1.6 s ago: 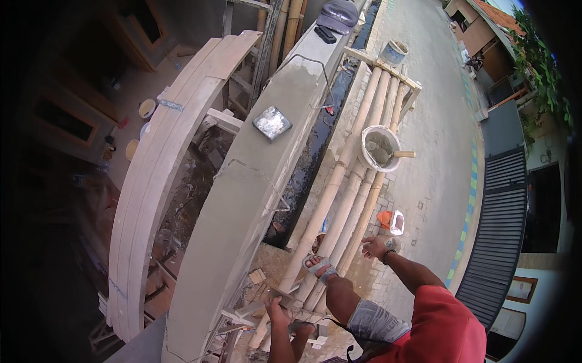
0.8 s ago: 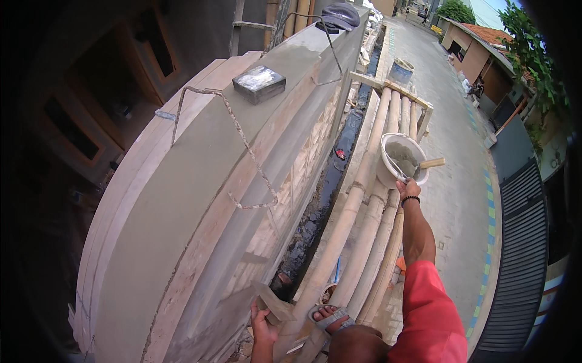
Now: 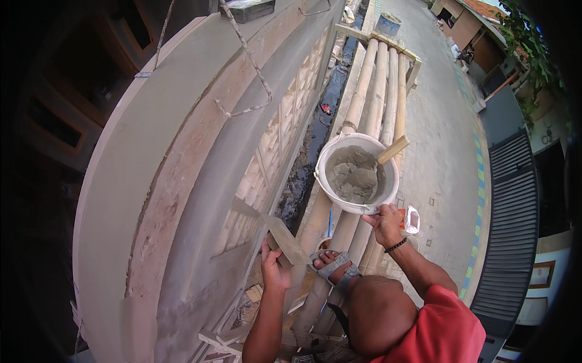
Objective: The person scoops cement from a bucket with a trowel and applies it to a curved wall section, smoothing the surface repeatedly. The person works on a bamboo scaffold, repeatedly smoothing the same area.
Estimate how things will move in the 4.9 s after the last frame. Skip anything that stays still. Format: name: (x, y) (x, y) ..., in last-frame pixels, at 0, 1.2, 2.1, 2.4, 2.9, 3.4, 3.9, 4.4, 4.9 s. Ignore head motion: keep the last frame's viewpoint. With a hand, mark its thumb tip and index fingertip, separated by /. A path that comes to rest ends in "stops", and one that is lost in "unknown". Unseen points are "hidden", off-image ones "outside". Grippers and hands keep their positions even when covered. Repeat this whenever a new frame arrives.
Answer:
white cement bucket: (356, 173) (336, 216) stops
pointed trowel with wooden handle: (377, 162) (368, 212) (356, 215) (348, 221) (359, 224) (351, 219) (328, 240) (364, 215) (357, 231)
rectangular plastering float: (287, 241) (262, 249) (278, 249) (280, 248) (288, 247) (292, 247) (276, 266) (265, 258) (261, 254)
left hand: (280, 251)/(273, 232) (252, 261)/(252, 244) (263, 259)/(267, 242) (264, 259)/(268, 242) (269, 256)/(283, 242) (272, 254)/(289, 240) (262, 263)/(288, 249) (244, 267)/(264, 252) (254, 260)/(268, 239)
right hand: (379, 206)/(378, 203) (383, 199)/(382, 197) (374, 226)/(377, 225) (364, 232)/(367, 230) (368, 226)/(371, 228) (363, 248)/(360, 224) (331, 250)/(324, 233) (376, 235)/(372, 217) (381, 229)/(384, 232)

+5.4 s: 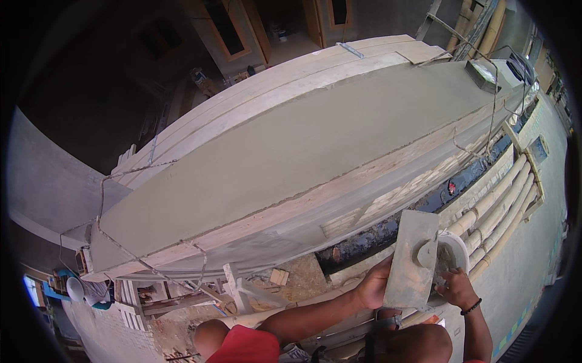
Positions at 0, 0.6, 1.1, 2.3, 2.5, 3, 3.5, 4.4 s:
pointed trowel with wooden handle: (447, 270) (444, 280) (441, 289) stops
rectangular plastering float: (411, 259) (435, 258) (322, 254) (308, 154) (250, 170) (300, 161) (245, 172) (418, 109)
left hand: (395, 264)/(415, 250) (404, 276)/(412, 218) (214, 328)/(240, 279) outside outside outside outside outside
right hand: (438, 288)/(440, 280) (457, 258)/(410, 276) (359, 290)/(312, 270) (318, 185)/(316, 125) (268, 210)/(269, 144) (313, 190)/(319, 139) (256, 210)/(265, 158) (424, 123)/(437, 93)

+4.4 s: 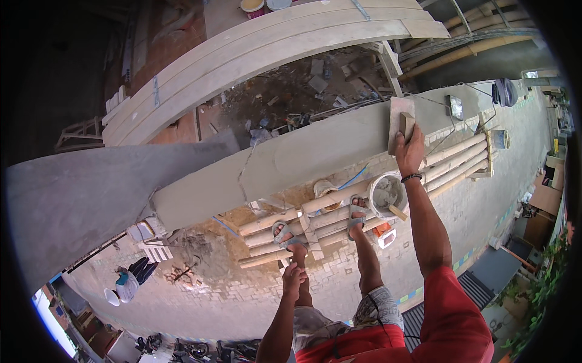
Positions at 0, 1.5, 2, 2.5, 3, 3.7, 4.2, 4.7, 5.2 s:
rectangular plastering float: (401, 126) (281, 159) (355, 130) (413, 129) (344, 136) (333, 148) (324, 137) (403, 122) (424, 133)
left hand: (297, 268)/(296, 264) (285, 276)/(285, 272) (276, 283)/(275, 279) (305, 270)/(303, 267) (297, 272)/(296, 269) (296, 277)/(295, 274) (281, 281)/(280, 277) (300, 273)/(299, 270) (303, 268)/(301, 265)
right hand: (401, 135)/(415, 122) (285, 175)/(289, 150) (356, 142)/(367, 120) (416, 137)/(426, 124) (350, 147)/(358, 132) (336, 161)/(347, 135) (329, 154)/(335, 130) (409, 131)/(417, 116) (423, 139)/(434, 128)

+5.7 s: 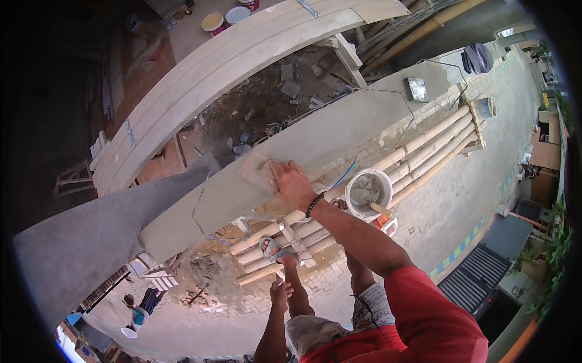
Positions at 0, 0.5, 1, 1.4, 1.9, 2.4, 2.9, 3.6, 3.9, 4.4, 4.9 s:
rectangular plastering float: (261, 172) (364, 117) (341, 142) (324, 141) (338, 128) (321, 138) (233, 185) (262, 166) (321, 129) (359, 119) (234, 215)
left hand: (283, 283)/(283, 279) (285, 282)/(285, 279) (285, 277)/(285, 274) (289, 280)/(289, 277) (287, 282)/(287, 278) (277, 286)/(277, 281) (275, 294)/(275, 290) (278, 290)/(278, 286) (274, 287)/(274, 282) (286, 280)/(286, 276) (280, 286)/(279, 282)
right hand: (276, 183)/(274, 161) (371, 125)/(379, 110) (352, 152)/(359, 133) (337, 151)/(339, 132) (343, 133)/(352, 116) (325, 144)/(338, 128) (241, 198)/(241, 174) (274, 182)/(272, 156) (328, 142)/(331, 120) (364, 123)/(374, 108) (244, 218)/(244, 196)

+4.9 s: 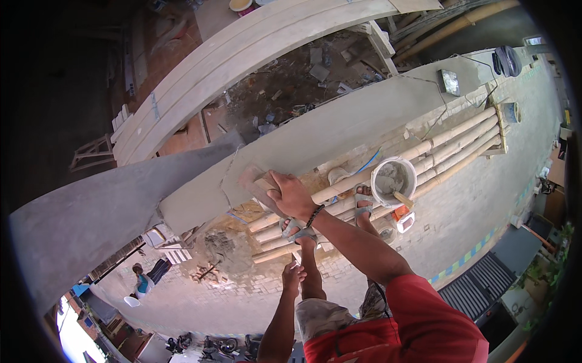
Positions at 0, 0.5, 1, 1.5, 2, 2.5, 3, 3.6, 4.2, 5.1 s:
rectangular plastering float: (261, 188) (383, 139) (389, 102) (401, 107) (316, 150) (328, 131) (347, 124) (334, 156) (266, 159) (327, 133)
left hand: (297, 267)/(296, 263) (299, 265)/(297, 262) (309, 257)/(308, 254) (303, 257)/(303, 253) (300, 263)/(299, 260) (298, 265)/(299, 260) (249, 228)/(241, 217) (279, 211)/(257, 197) (251, 205)/(255, 198) (253, 215)/(245, 206)
right hand: (272, 192)/(273, 170) (391, 142)/(394, 131) (397, 113)/(401, 97) (408, 114)/(418, 102) (338, 153)/(338, 131) (333, 137)/(341, 120) (348, 128)/(362, 115) (336, 161)/(345, 149) (274, 172)/(275, 152) (329, 136)/(342, 121)

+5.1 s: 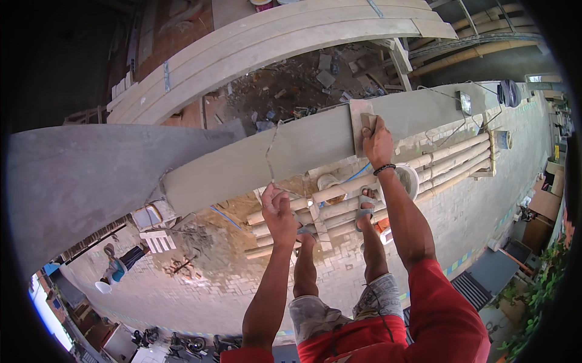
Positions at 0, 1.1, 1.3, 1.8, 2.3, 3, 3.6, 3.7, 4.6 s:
rectangular plastering float: (363, 127) (396, 149) (388, 135) (386, 181) (396, 155) (391, 145) (418, 120) (404, 119) (425, 110)
bent rebar clamp: (268, 156) (327, 142) (325, 142) (319, 142) (315, 144) (310, 144) (297, 145) (290, 147) (271, 152)
left hand: (285, 196)/(274, 185) (325, 191)/(315, 176) (323, 190)/(317, 177) (319, 189)/(315, 178) (314, 189)/(311, 181) (310, 190)/(308, 183) (303, 188)/(302, 184) (298, 187)/(297, 185) (281, 188)/(283, 191)
right hand: (366, 129)/(378, 118) (399, 153)/(404, 142) (389, 145)/(401, 134) (390, 191)/(399, 177) (404, 155)/(411, 146) (400, 149)/(403, 139) (422, 122)/(431, 115) (412, 120)/(420, 111) (431, 110)/(437, 103)

